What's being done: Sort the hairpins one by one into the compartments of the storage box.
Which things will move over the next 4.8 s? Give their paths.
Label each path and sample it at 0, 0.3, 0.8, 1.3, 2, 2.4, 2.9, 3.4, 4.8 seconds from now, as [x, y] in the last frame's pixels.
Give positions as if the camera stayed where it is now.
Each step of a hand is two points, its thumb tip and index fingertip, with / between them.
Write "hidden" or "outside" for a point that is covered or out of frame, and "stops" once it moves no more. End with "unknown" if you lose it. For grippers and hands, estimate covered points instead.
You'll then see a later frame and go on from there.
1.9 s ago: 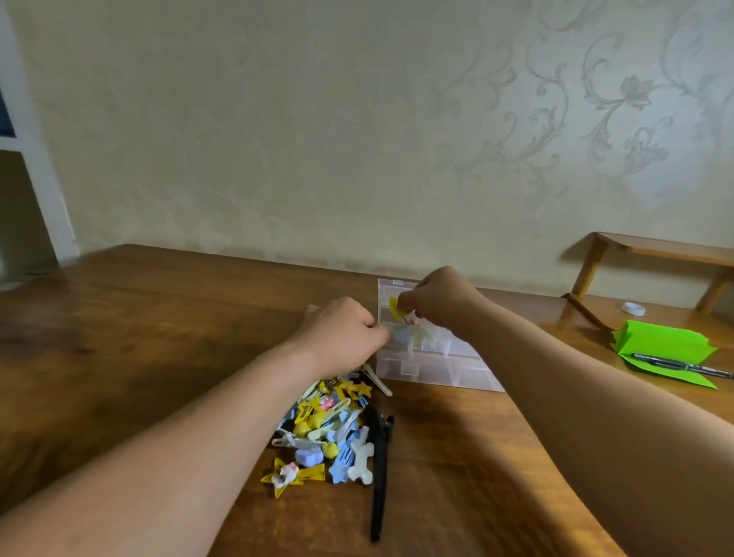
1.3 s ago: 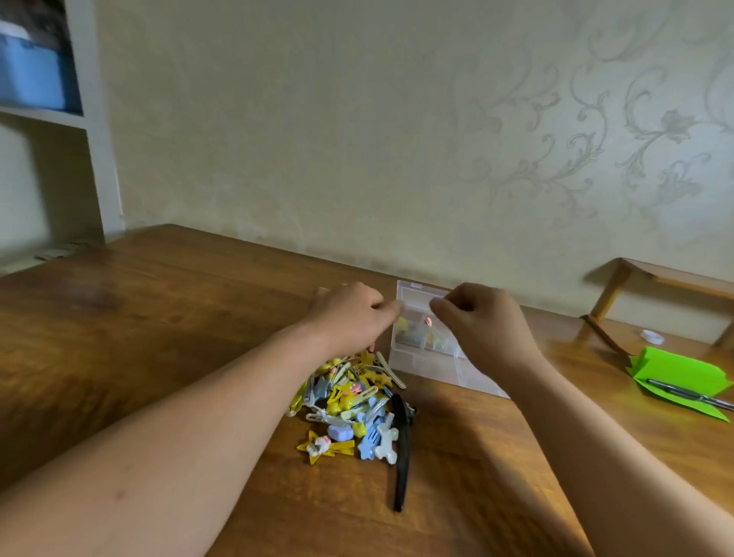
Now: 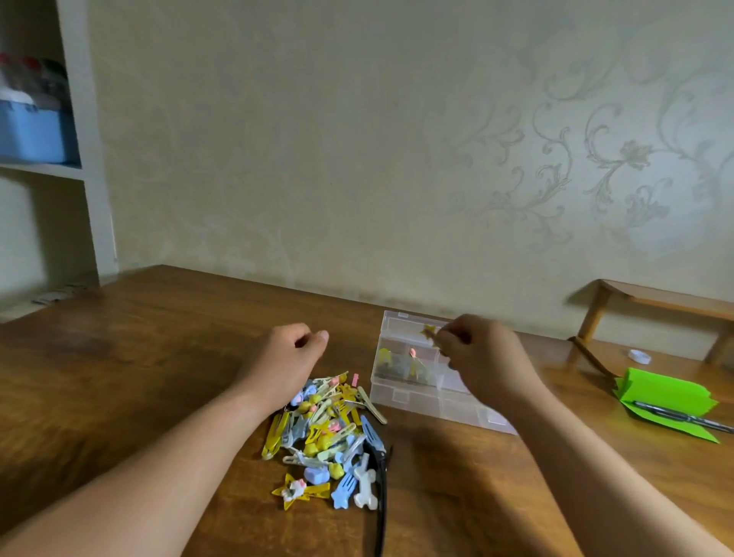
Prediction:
small yellow star hairpin: [431, 333] [433, 353] [425, 370] stops
gray-blue snap hairpin: [372, 434] [372, 434] [372, 434] [372, 433] [403, 378] [458, 351] [444, 373] stops
long cream hairpin: [372, 405] [372, 405] [372, 405] [372, 405] [372, 405] [372, 405] [372, 405] [372, 405] [416, 389]
left hand: [321, 329]/[311, 357] [323, 329]/[311, 358] [323, 330]/[313, 359] [324, 331]/[314, 359] [327, 331]/[316, 360] [326, 332]/[317, 362] [327, 332]/[317, 361] [326, 335]/[314, 362] [336, 341]/[337, 355]
right hand: [446, 334]/[442, 346] [453, 355]/[456, 361] [445, 340]/[441, 348] [374, 412]/[377, 418] [407, 375]/[405, 391] [461, 355]/[467, 364] [458, 353]/[469, 368] [385, 399]/[389, 418] [400, 387]/[403, 395]

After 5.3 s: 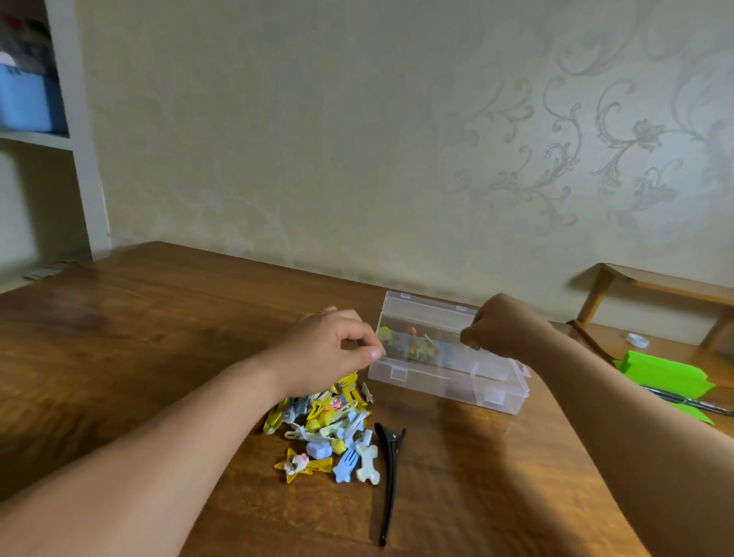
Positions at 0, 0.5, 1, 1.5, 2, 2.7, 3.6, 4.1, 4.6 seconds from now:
small pale blue hairpin: [367, 393] [367, 393] [367, 393] [381, 388] [459, 344] hidden hidden [454, 356] [454, 356]
pink-tipped hairpin: [356, 358] [356, 358] [356, 358] [356, 358] [356, 358] [356, 358] [350, 334] [488, 313] [470, 346]
left hand: [378, 347]/[381, 355] [382, 347]/[388, 354] [339, 313]/[348, 313] [340, 316]/[348, 315] [336, 313]/[345, 316] [336, 314]/[346, 323] [334, 311]/[340, 323] [331, 316]/[345, 324] [334, 316]/[347, 324]
right hand: [471, 343]/[483, 347] [456, 342]/[470, 349] [375, 369]/[371, 377] [385, 374]/[387, 384] [462, 340]/[471, 343] [397, 322]/[386, 329] [353, 320]/[356, 321] [487, 304]/[490, 306] [464, 341]/[474, 345]

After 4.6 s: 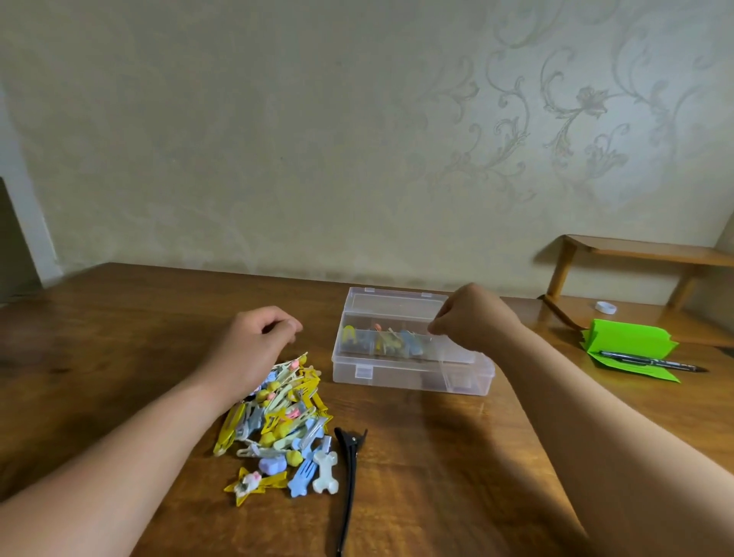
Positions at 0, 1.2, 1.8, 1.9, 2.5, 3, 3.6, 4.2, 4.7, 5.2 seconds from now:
pink-tipped hairpin: [436, 334] [427, 347] stops
yellow round-ornament hairpin: hidden [310, 385] [320, 380] [338, 337] [439, 328] [440, 334] [441, 344] stops
slim yellow hairpin: hidden hidden [325, 401] [325, 401] [325, 401] [325, 401] [322, 406] [458, 317] [452, 334] hidden
left hand: [291, 321]/[306, 327] [294, 322]/[306, 334] [295, 321]/[305, 335] [295, 321]/[305, 336] [338, 342]/[349, 352] [292, 310]/[310, 313] [282, 317]/[297, 324] [289, 321]/[299, 330] stops
right hand: [431, 329]/[441, 332] [308, 382]/[298, 364] [323, 374]/[324, 378] [348, 340]/[354, 351] [446, 329]/[464, 337] [396, 315]/[401, 335] [329, 391]/[336, 408] [458, 310]/[465, 323] [448, 326]/[462, 325] [319, 389]/[311, 385]

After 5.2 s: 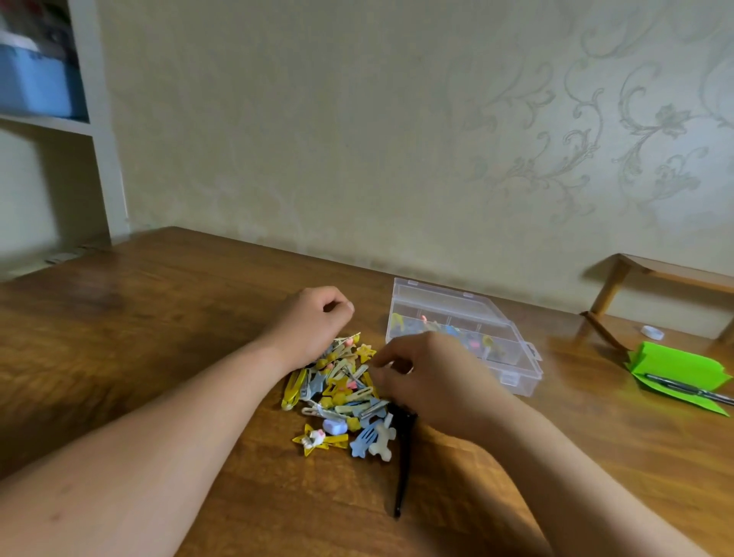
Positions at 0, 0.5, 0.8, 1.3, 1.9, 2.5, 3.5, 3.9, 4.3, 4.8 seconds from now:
yellow open-star hairpin: [369, 382] [383, 386] [488, 318] [497, 341] [497, 349] stops
yellow bead hairpin: [334, 400] [334, 400] [334, 400] [334, 400] [334, 400] [334, 400] [420, 308] [490, 318] [486, 334] [488, 335]
right hand: [378, 365]/[367, 361] [384, 363]/[384, 360] [499, 301]/[497, 291] [510, 326]/[507, 325] [505, 312]/[509, 351] [406, 354]/[402, 361] [438, 320]/[430, 323] [502, 332]/[509, 336] [502, 330]/[517, 335] [409, 345]/[405, 354]

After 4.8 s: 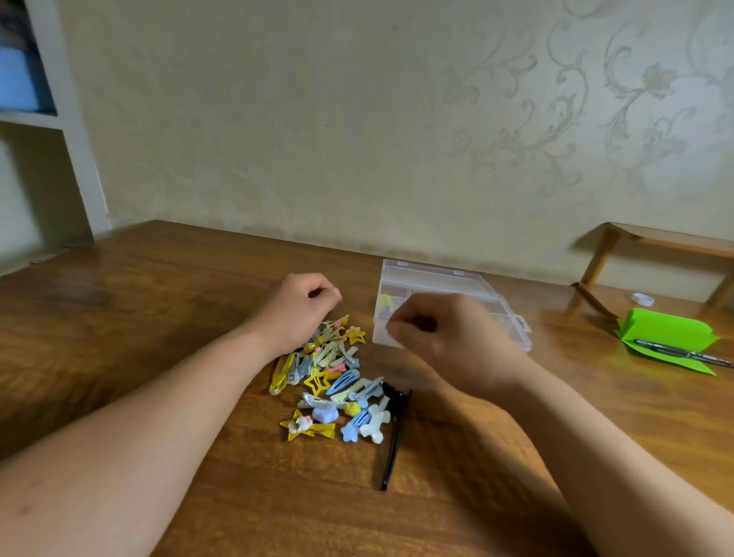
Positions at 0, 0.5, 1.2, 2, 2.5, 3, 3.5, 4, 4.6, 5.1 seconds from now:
clear plastic storage box: [447, 310] [447, 310] [447, 310] [447, 310] [447, 310] [447, 310] [447, 310] [435, 315] stops
pale blue star hairpin: [367, 392] [368, 393] [461, 287] [461, 305] [462, 316] [462, 316] [462, 316] hidden hidden hidden
small cream hairpin: hidden hidden [348, 357] [348, 357] [351, 358] [462, 268] [504, 297] hidden hidden hidden
left hand: [335, 289]/[342, 303] [337, 290]/[346, 301] [337, 288]/[343, 304] [333, 287]/[341, 301] [332, 286]/[342, 299] [329, 288]/[341, 297] [344, 289]/[358, 284] [361, 299]/[378, 314] [328, 272]/[343, 283] [329, 273]/[342, 287]
right hand: [395, 324]/[392, 333] [376, 389]/[370, 372] [463, 294]/[469, 297] [381, 319]/[371, 320] [352, 350]/[352, 350] [463, 274]/[464, 282] [508, 298]/[512, 307] [498, 306]/[498, 307] [352, 373]/[339, 363] [355, 362]/[350, 362]

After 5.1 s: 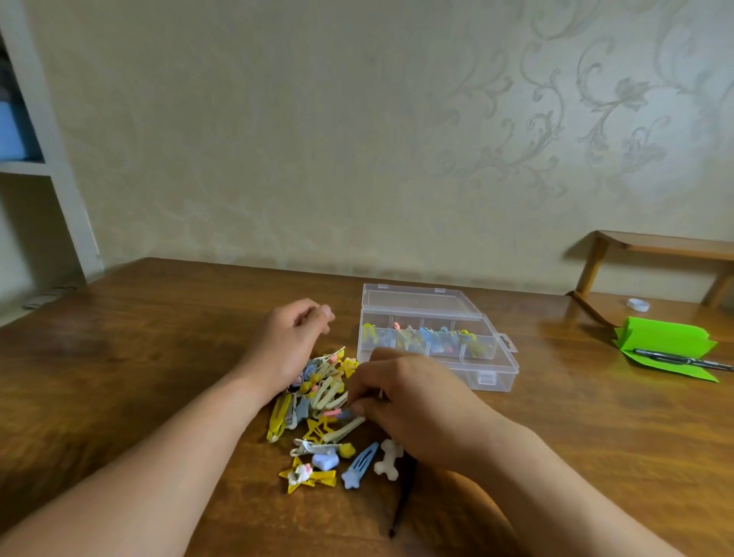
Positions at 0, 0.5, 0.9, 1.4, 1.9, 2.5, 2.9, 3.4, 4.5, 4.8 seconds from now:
blue oval snap hairpin: [349, 412] [417, 312] [412, 339] [412, 339] [412, 339] [412, 339] hidden hidden hidden hidden
pale green long hairpin: [344, 430] [344, 430] [344, 430] [344, 430] [339, 428] [349, 412] [398, 333] [384, 306] [380, 329] [380, 329]
left hand: [322, 306]/[337, 318] [330, 304]/[336, 329] [328, 303]/[330, 330] [325, 311]/[335, 330] [326, 313]/[339, 327] [328, 315]/[340, 329] [334, 313]/[341, 333] [331, 309]/[330, 338] [334, 311]/[338, 334] [329, 315]/[339, 332]
right hand: [353, 399]/[348, 400] [423, 305]/[422, 315] [421, 306]/[427, 320] [347, 397]/[345, 397] [349, 421]/[343, 417] [357, 405]/[352, 402] [400, 326]/[392, 321] [388, 312]/[398, 321] [336, 394]/[327, 387] [338, 391]/[332, 389]

